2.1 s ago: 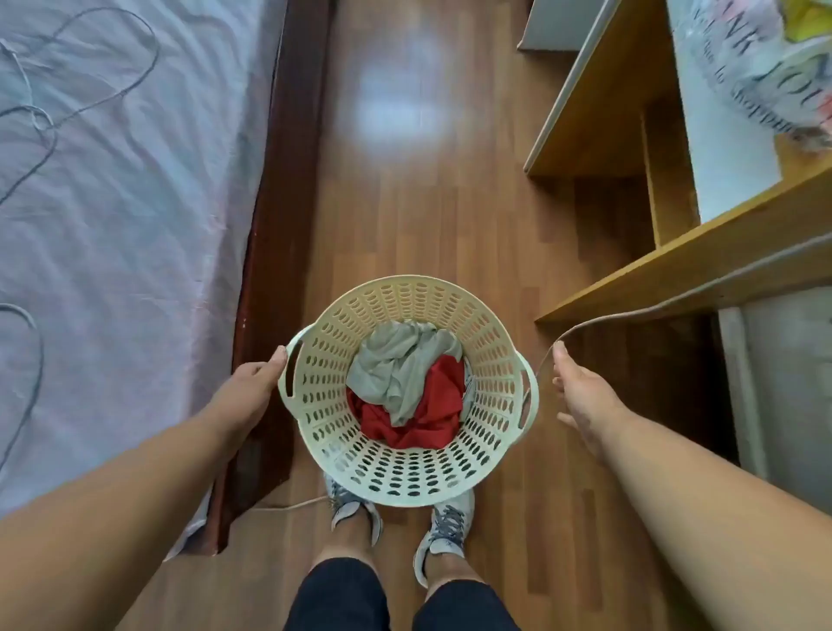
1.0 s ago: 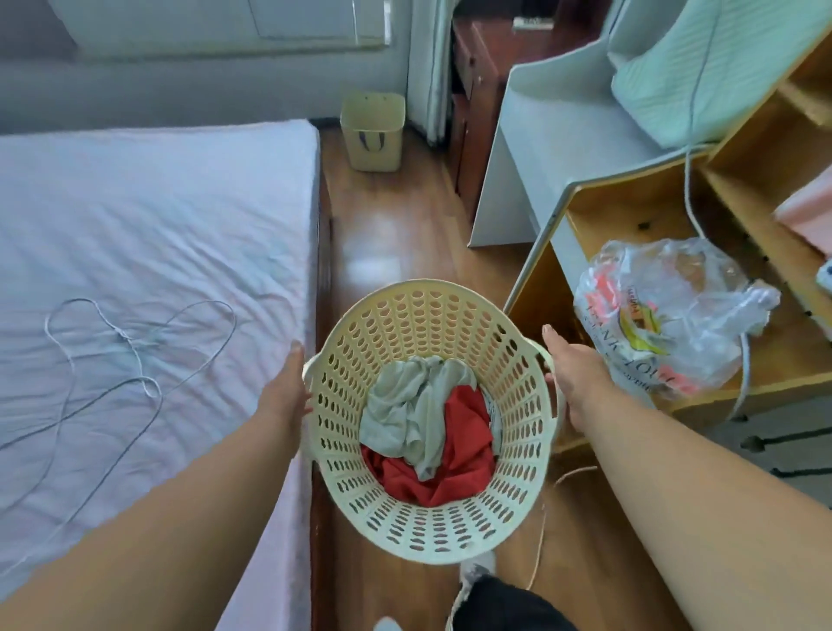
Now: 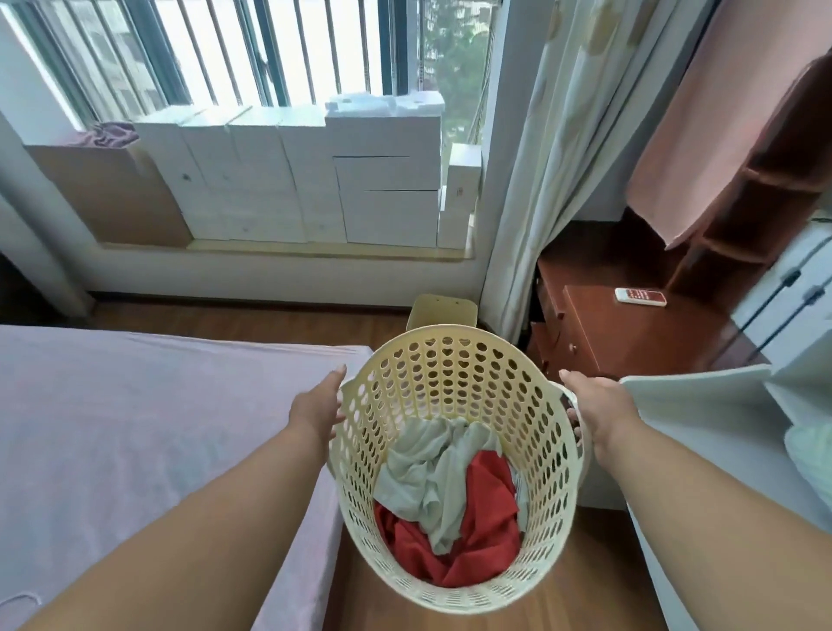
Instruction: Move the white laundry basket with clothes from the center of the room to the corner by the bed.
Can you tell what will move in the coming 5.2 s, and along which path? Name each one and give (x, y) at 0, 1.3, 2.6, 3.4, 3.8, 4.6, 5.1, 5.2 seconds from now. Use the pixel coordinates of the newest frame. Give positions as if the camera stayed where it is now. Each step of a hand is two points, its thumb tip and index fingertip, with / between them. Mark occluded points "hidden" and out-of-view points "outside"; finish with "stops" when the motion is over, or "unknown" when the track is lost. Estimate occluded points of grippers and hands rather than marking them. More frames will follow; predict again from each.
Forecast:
white perforated laundry basket with clothes: (455, 468) (404, 206) (186, 197) (65, 208) (46, 239) (62, 272) stops
left hand: (345, 367)/(346, 392) (342, 189)/(345, 203) (122, 201)/(131, 213) (8, 226)/(21, 234) outside/(8, 268) (22, 292)/(32, 294) outside outside
right hand: (559, 373)/(560, 395) (442, 175)/(444, 184) (190, 165)/(205, 177) (66, 181)/(76, 189) (59, 213)/(67, 213) (76, 251)/(81, 256) outside outside

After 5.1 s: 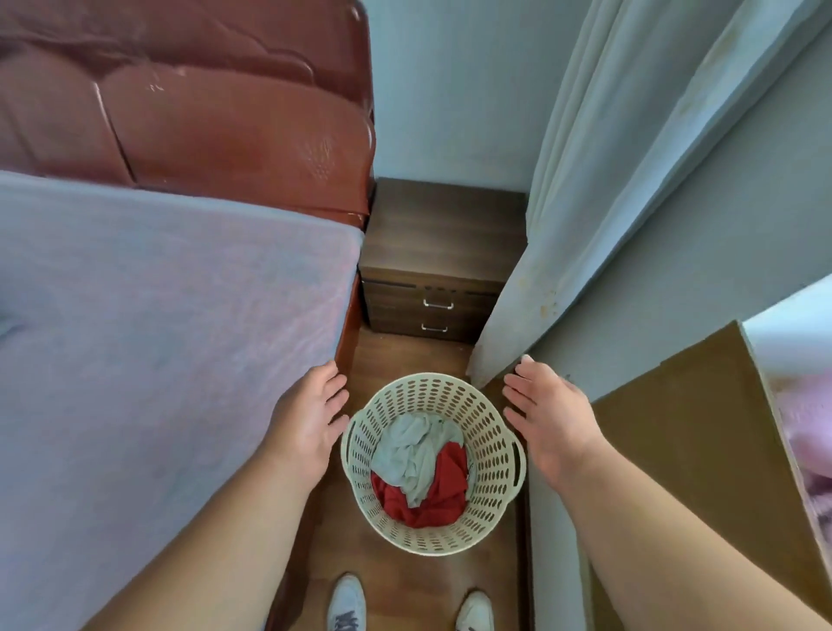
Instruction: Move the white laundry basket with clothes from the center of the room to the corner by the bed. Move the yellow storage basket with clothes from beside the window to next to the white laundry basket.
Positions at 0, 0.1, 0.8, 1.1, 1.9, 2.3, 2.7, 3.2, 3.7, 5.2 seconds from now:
left hand: (333, 364)/(334, 367) (311, 342)/(316, 344) unknown
right hand: (518, 364)/(517, 372) (519, 336)/(514, 341) outside/(5, 376) unknown

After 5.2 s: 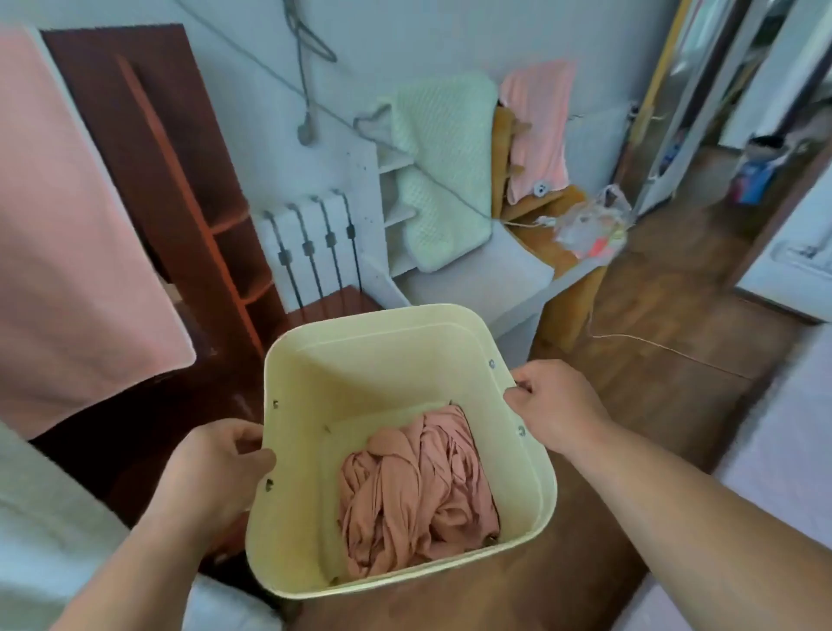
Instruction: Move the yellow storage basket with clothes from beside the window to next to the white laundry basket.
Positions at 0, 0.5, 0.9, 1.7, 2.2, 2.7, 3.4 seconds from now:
yellow square storage basket with pink clothes: (400, 450) (696, 585) outside hidden hidden hidden hidden
left hand: (265, 464)/(282, 453) (567, 460)/(571, 483) outside unknown
right hand: (516, 392)/(520, 409) outside unknown

